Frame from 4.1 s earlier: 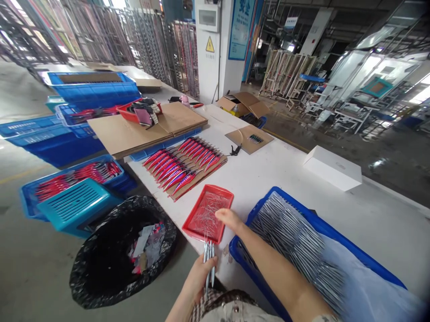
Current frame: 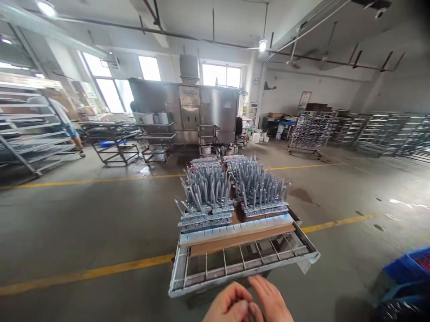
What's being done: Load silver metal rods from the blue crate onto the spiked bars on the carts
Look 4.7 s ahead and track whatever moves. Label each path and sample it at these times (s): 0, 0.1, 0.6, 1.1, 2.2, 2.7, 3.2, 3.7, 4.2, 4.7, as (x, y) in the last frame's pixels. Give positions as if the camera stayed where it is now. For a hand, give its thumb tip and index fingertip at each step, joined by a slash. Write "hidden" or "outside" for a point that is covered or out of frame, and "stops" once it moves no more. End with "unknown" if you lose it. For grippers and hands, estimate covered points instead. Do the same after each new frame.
bunch of silver metal rods: hidden hidden hidden hidden (182, 205) (189, 202) (189, 195) (210, 199) (215, 192) (222, 193)
left hand: (238, 297)/(241, 297) (216, 286)/(219, 283) (168, 227)/(168, 222) (181, 213)/(184, 208) (187, 205)/(186, 205) (197, 202)/(195, 200) (198, 193)/(196, 196) (217, 200)/(215, 199) (220, 193)/(218, 195) (226, 194)/(224, 196)
right hand: (242, 298)/(237, 277) (234, 286)/(229, 267) (223, 245)/(219, 234) (199, 224)/(194, 216) (200, 220)/(195, 219) (199, 222)/(195, 220) (205, 226)/(200, 219) (220, 216)/(215, 210) stops

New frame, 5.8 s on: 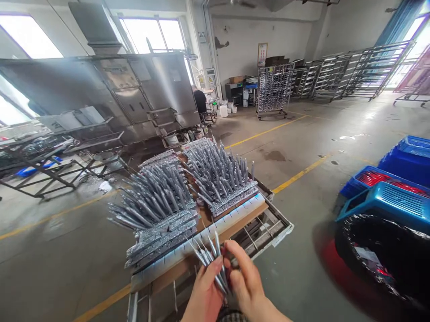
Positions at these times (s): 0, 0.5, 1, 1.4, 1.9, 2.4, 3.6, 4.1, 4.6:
bunch of silver metal rods: (214, 267) outside outside hidden hidden hidden hidden hidden hidden
right hand: (233, 268)/(230, 242) (278, 301)/(271, 290) outside unknown

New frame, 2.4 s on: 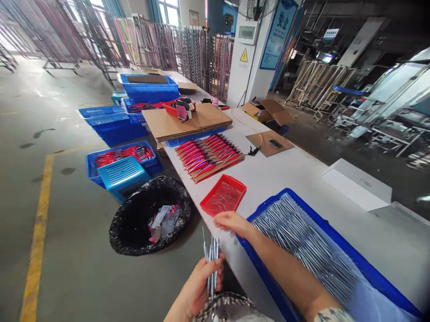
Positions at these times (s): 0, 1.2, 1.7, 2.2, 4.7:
bunch of silver metal rods: (213, 265) (223, 233) (251, 251) (284, 274) hidden
left hand: (222, 261)/(223, 260) (232, 230)/(230, 233) unknown
right hand: (217, 218)/(216, 219) (225, 195)/(226, 199) (227, 195)/(231, 193) (307, 299)/(300, 285) unknown

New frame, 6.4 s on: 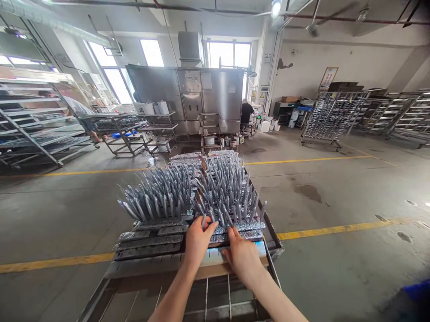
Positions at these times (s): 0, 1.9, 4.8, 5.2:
bunch of silver metal rods: (204, 222) (195, 206) (205, 264) (227, 257)
left hand: (216, 222)/(212, 223) (205, 211)/(203, 211) (222, 264)/(218, 275) (218, 261)/(224, 259)
right hand: (229, 250)/(229, 230) (231, 248)/(226, 236) (241, 215)/(240, 210) (238, 213)/(240, 218)

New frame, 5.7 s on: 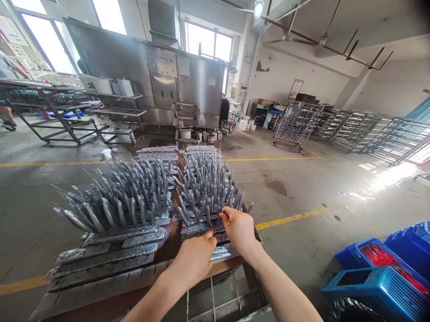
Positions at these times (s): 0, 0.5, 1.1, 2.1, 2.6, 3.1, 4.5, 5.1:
bunch of silver metal rods: (218, 253) (206, 251) (211, 255) (234, 214) (229, 219) (220, 241) (229, 236) (236, 307)
single silver metal rod: hidden hidden hidden hidden (249, 208) (247, 206) (261, 192) (261, 311)
left hand: (204, 259)/(213, 251) (209, 255)/(212, 258) (225, 256)/(220, 254) (241, 211)/(238, 211) (240, 221)/(235, 218) (232, 242)/(225, 236) (235, 238)/(232, 244) (249, 307)/(244, 296)
right hand: (224, 215)/(226, 221) (242, 219)/(240, 228) (248, 225)/(241, 222) (247, 235)/(239, 232) (256, 218)/(251, 213) (247, 215)/(245, 218) (257, 204)/(252, 203) outside

